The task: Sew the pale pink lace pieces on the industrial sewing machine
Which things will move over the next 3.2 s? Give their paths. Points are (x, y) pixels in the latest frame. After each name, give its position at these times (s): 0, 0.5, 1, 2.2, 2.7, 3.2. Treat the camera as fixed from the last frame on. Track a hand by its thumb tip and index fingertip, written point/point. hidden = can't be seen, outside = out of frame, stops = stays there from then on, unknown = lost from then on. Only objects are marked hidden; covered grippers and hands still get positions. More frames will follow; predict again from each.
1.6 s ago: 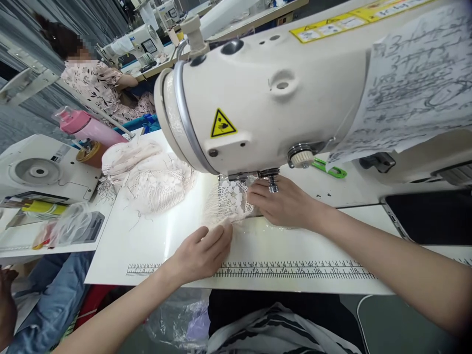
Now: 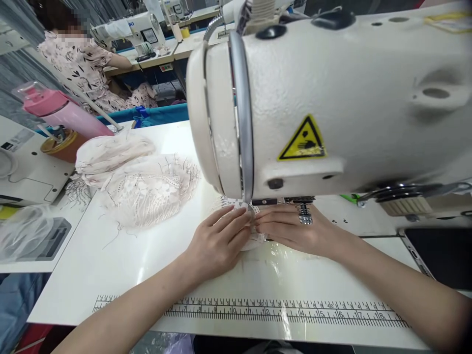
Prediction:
pale pink lace piece: (245, 222) (246, 219) (244, 218) (242, 219) (240, 214) (227, 205)
left hand: (245, 233)/(255, 232) (244, 234)/(255, 228) (238, 232)/(250, 228) (239, 230)/(251, 209) (244, 226)/(254, 209) (244, 225)/(251, 220)

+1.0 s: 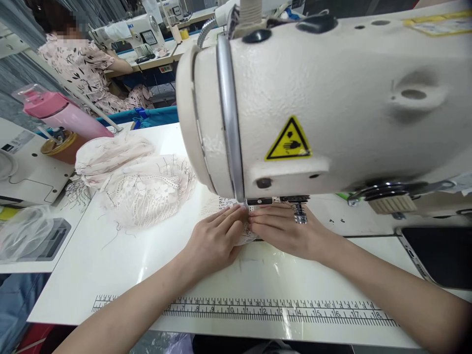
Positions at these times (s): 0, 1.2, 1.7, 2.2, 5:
pale pink lace piece: (242, 218) (240, 219) (238, 214) (225, 205) (230, 204)
left hand: (236, 232)/(247, 228) (236, 230)/(249, 209) (241, 226)/(251, 209) (241, 225)/(249, 220) (244, 230)/(252, 216)

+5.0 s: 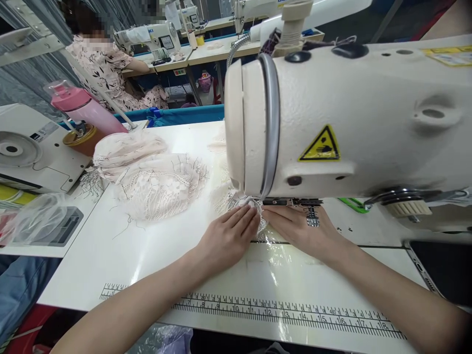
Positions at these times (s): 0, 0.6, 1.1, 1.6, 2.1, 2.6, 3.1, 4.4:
pale pink lace piece: (240, 205) (238, 200) (231, 194) (230, 195) (229, 191) (229, 192) (223, 190) (226, 193)
left hand: (253, 230)/(261, 218) (244, 222)/(252, 213) (246, 223)/(251, 208) (254, 227)/(257, 207) (253, 223)/(256, 205) (254, 223)/(255, 205) (251, 217)/(252, 203) (263, 239)/(281, 218)
right hand: (284, 211)/(265, 214) (265, 221)/(256, 223) (284, 215)/(261, 218) unknown

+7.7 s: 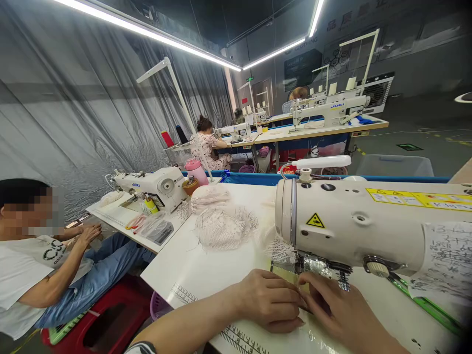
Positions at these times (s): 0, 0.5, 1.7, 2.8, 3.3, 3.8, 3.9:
left hand: (302, 322)/(290, 310) (299, 315)/(300, 316) (299, 312)/(302, 314) (303, 345)/(322, 346) (303, 345)/(327, 347) (300, 339)/(322, 337) (300, 338)/(323, 336)
right hand: (309, 290)/(300, 284) (305, 286)/(297, 284) (303, 288)/(301, 287) (327, 306)/(315, 303) (329, 316)/(321, 308) unknown

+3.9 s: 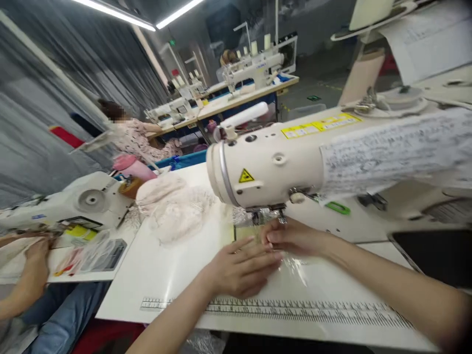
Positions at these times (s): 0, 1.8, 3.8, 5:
left hand: (264, 279)/(278, 268) (235, 235)/(245, 219) (249, 258)/(254, 230) (249, 251)/(262, 246)
right hand: (270, 242)/(267, 245) (263, 228)/(254, 229) unknown

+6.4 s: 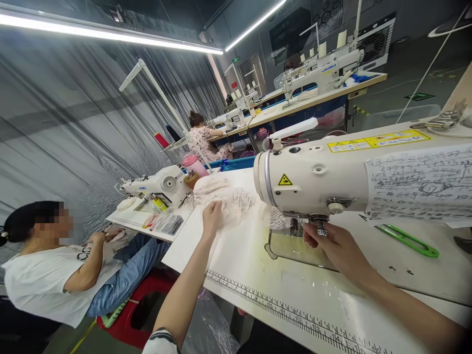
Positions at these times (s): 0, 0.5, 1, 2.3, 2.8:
pale pink lace piece: (233, 206) (267, 246) (281, 267) (281, 263) (284, 265)
left hand: (221, 199)/(219, 195) (259, 241)/(261, 248) (276, 235)/(276, 230) (281, 228)/(281, 226) (288, 242)/(295, 231)
right hand: (303, 222)/(311, 242) (304, 219)/(309, 234) (296, 232)/(293, 235) unknown

